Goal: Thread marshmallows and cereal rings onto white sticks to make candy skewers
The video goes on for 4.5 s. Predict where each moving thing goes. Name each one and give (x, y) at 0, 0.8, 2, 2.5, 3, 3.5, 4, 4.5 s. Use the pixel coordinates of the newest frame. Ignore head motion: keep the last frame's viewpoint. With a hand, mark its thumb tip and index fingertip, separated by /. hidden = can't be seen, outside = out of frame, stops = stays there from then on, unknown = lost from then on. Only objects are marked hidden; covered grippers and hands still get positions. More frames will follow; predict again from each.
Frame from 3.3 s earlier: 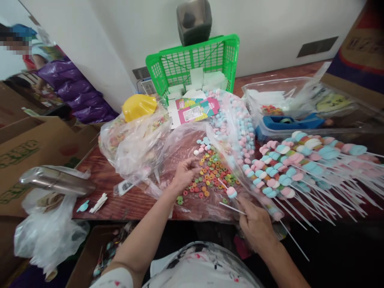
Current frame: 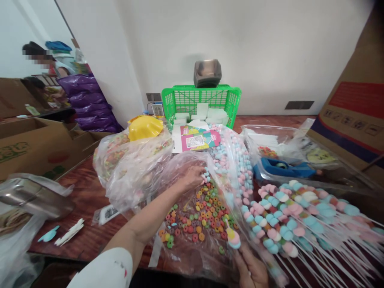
white stick candy skewer: (235, 242) (227, 249) (249, 245) (259, 248) (247, 247) (242, 248) (240, 250) (237, 255)
white stick candy skewer: hidden (227, 271) (254, 260) (269, 275) (258, 267) (252, 267) (250, 268) (247, 285)
yellow cereal ring: (230, 232) (219, 237) (243, 233) (252, 236) (240, 236) (234, 238) (233, 239) (229, 244)
blue and white marshmallow: (204, 174) (208, 221) (239, 224) (247, 226) (235, 226) (229, 229) (228, 231) (223, 235)
left hand: (205, 181)/(208, 179) (211, 227)/(209, 214) (225, 238)/(237, 224) (221, 243)/(224, 246) (209, 238)/(217, 239) (208, 246)/(214, 246) (215, 253)/(216, 253) (215, 227)/(215, 220)
right hand: (233, 256)/(227, 247) (237, 265)/(226, 268) (257, 258)/(245, 253) (263, 262)/(251, 249) (249, 261)/(243, 268) (247, 261)/(243, 272) (248, 265)/(239, 264) (242, 267)/(235, 270)

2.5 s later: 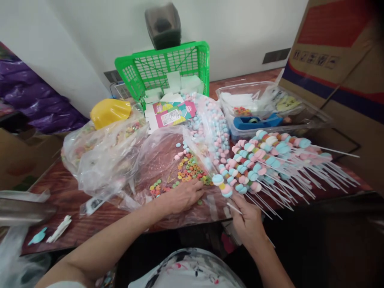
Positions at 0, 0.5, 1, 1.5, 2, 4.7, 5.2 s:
white stick candy skewer: (228, 193) (220, 195) (215, 197) (216, 198) (210, 203) (207, 203) (207, 204)
white stick candy skewer: (235, 209) (228, 206) (224, 207) (223, 209) (218, 220) (210, 220) (211, 224)
yellow cereal ring: (222, 186) (215, 188) (210, 191) (210, 192) (205, 197) stops
blue and white marshmallow: (218, 179) (211, 182) (205, 185) (205, 188) (200, 192) stops
red cereal ring: hidden hidden hidden hidden (188, 185) (196, 192) (195, 190)
pink marshmallow: hidden hidden hidden hidden hidden (177, 156) (185, 181)
left hand: (199, 198)/(202, 200) (188, 198)/(196, 196) (188, 204)/(195, 202) (194, 207)/(196, 207) (185, 188)/(188, 182) (179, 156)/(182, 154) (186, 185)/(182, 171)
right hand: (231, 202)/(222, 195) (221, 204)/(217, 210) (219, 205)/(217, 213) (221, 207)/(216, 209) (214, 210)/(209, 214) (212, 212)/(204, 205) (212, 211)/(205, 207)

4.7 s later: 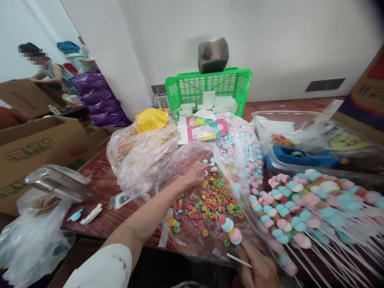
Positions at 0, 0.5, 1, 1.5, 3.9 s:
white stick candy skewer: (236, 238) (238, 238) (242, 241) (235, 237) (253, 232)
white stick candy skewer: (239, 261) (243, 268) (245, 272) (237, 261) (213, 241)
yellow cereal ring: (232, 231) (234, 232) (237, 234) (231, 229) (250, 226)
blue and white marshmallow: (227, 225) (230, 225) (233, 226) (228, 222) (247, 220)
red cereal ring: (223, 219) (224, 216) (225, 216) (223, 213) (243, 214)
pink marshmallow: (205, 172) (218, 204) (220, 206) (219, 207) (241, 208)
left hand: (207, 173)/(210, 171) (221, 211)/(217, 193) (222, 215)/(222, 202) (224, 217)/(223, 201) (210, 160)/(215, 161)
right hand: (243, 252)/(232, 238) (245, 252)/(236, 242) (251, 256)/(240, 244) (242, 249)/(231, 243) (216, 240)/(218, 219)

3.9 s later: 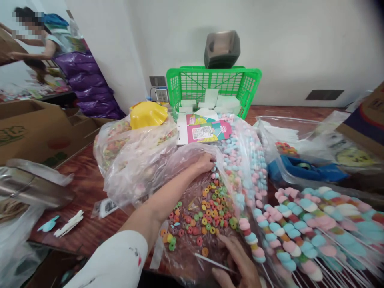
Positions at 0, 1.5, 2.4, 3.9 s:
white stick candy skewer: (216, 264) (231, 251) (231, 263) (255, 248)
blue marshmallow: hidden (217, 223) (228, 241) (252, 241)
left hand: (212, 165)/(217, 166) (221, 233)/(219, 218) (230, 249)/(238, 240) (227, 220)/(236, 219)
right hand: (219, 263)/(221, 237) (250, 276)/(234, 251) (237, 281)/(225, 257) (261, 266)/(252, 250)

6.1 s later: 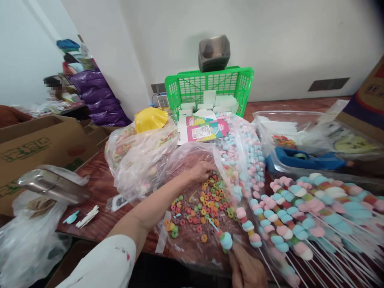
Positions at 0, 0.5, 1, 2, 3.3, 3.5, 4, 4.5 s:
white stick candy skewer: (225, 239) (225, 241) (227, 242) (236, 247) (238, 243) (243, 244) (234, 244) (244, 246)
blue marshmallow: (226, 241) (227, 242) (227, 243) (238, 248) (238, 243) (243, 243) (234, 243) (244, 246)
pink and blue marshmallow: hidden hidden hidden (218, 217) (231, 219) (241, 229) (229, 226) (239, 232)
left hand: (211, 174)/(218, 173) (213, 175)/(216, 176) (214, 174)/(214, 175) (224, 232)/(219, 213) (232, 230)/(236, 218) (241, 239)/(247, 229) (231, 231)/(237, 224) (240, 243)/(246, 226)
right hand: (232, 255)/(223, 239) (233, 253)/(222, 245) (236, 255)/(224, 245) (246, 264)/(235, 253) (239, 254)/(235, 276) (242, 251)/(237, 268) (239, 258)/(233, 272) (245, 258)/(238, 264)

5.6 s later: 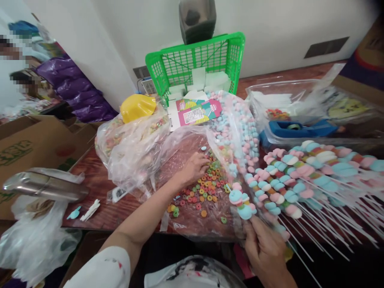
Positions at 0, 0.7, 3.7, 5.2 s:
white stick candy skewer: (244, 211) (234, 213) (224, 213) (229, 212)
blue marshmallow: (245, 211) (234, 213) (225, 213) (229, 212)
pink and blue marshmallow: (236, 197) (224, 200) (217, 202) (222, 199)
left hand: (208, 167)/(211, 168) (215, 199)/(217, 194) (201, 155)/(202, 151) (199, 172)/(201, 169)
right hand: (247, 224)/(242, 212) (239, 224)/(231, 224) (229, 226)/(222, 216) (232, 221)/(228, 227)

